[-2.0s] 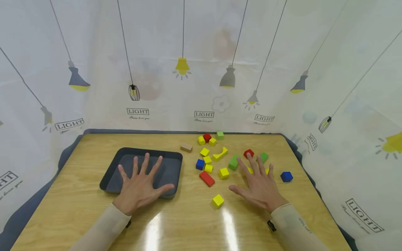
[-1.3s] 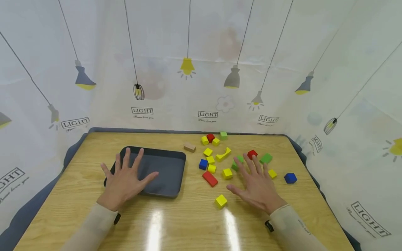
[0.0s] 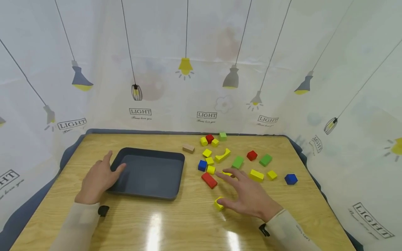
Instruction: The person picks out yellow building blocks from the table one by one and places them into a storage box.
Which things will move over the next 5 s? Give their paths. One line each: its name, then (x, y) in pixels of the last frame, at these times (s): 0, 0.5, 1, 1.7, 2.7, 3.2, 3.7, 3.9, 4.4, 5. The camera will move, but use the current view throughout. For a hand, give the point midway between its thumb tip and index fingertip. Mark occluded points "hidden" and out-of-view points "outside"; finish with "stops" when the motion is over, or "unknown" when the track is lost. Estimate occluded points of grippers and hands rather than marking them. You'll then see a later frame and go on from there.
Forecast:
dark gray storage tray: (146, 173) (146, 173) (148, 173) (154, 172) (160, 171) stops
yellow cube block: (219, 204) (219, 204) (219, 204) (219, 204) (217, 201) (211, 190) (192, 169) (186, 167) (169, 162) (153, 165)
left hand: (123, 157) (122, 160) (121, 161) (125, 162) (131, 162) stops
right hand: (217, 184) (210, 183) (206, 178) (211, 196) (211, 199) (206, 188) (188, 169) (183, 166) (168, 162) (154, 163)

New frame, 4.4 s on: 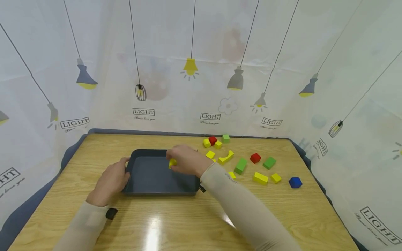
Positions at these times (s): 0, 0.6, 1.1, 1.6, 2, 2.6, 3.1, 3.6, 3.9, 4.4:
yellow cube block: (173, 163) (156, 166) stops
right hand: (171, 163) (156, 163) (157, 165) (161, 163) (168, 162) (186, 164) (202, 167) (218, 168) (223, 172) (225, 175)

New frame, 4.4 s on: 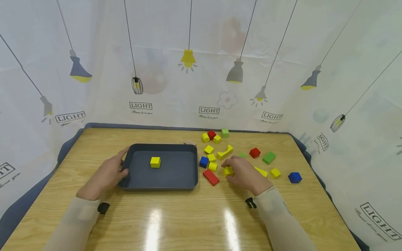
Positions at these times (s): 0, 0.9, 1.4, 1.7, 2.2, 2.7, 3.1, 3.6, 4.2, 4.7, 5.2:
yellow cube block: (228, 171) (228, 171) (225, 168) (221, 166) (206, 163) (189, 161) (176, 158) (165, 158) (163, 162) stops
right hand: (223, 170) (223, 168) (221, 166) (216, 164) (203, 162) (187, 160) (174, 157) (165, 157) (165, 156) (167, 157) (174, 157)

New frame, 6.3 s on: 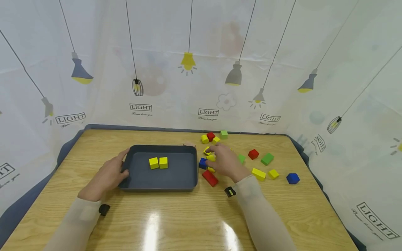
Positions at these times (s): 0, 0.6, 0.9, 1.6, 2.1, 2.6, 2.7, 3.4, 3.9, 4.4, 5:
yellow arch block: (224, 154) (224, 154) (224, 154) (222, 155) (222, 155) (223, 155) (223, 155) (222, 154) (219, 153) (211, 154) (199, 156)
right hand: (206, 156) (219, 153) (220, 150) (221, 150) (221, 150) (222, 150) (222, 150) (222, 149) (217, 149) (210, 150) (198, 151)

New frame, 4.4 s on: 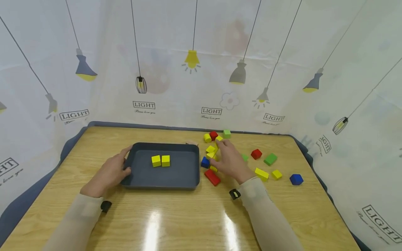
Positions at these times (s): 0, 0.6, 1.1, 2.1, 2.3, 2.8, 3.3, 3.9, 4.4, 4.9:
yellow arch block: (214, 153) (201, 154) (192, 161) (185, 165) stops
right hand: (212, 149) (200, 150) (191, 156) (184, 161) (185, 160) (190, 155) (200, 149) (210, 147) (206, 147) (206, 148)

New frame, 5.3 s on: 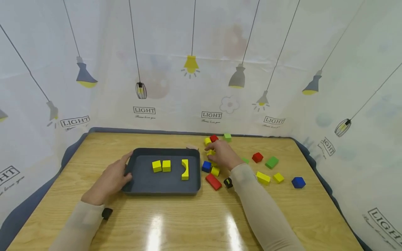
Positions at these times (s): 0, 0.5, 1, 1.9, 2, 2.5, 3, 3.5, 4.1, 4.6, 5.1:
flat yellow square block: (210, 153) (212, 153) (212, 152) (210, 152) (209, 151) (205, 151) (200, 153) (196, 156) (194, 163) (193, 166) (194, 166)
right hand: (207, 153) (207, 153) (208, 153) (205, 153) (205, 152) (201, 152) (196, 153) (193, 157) (191, 164) stops

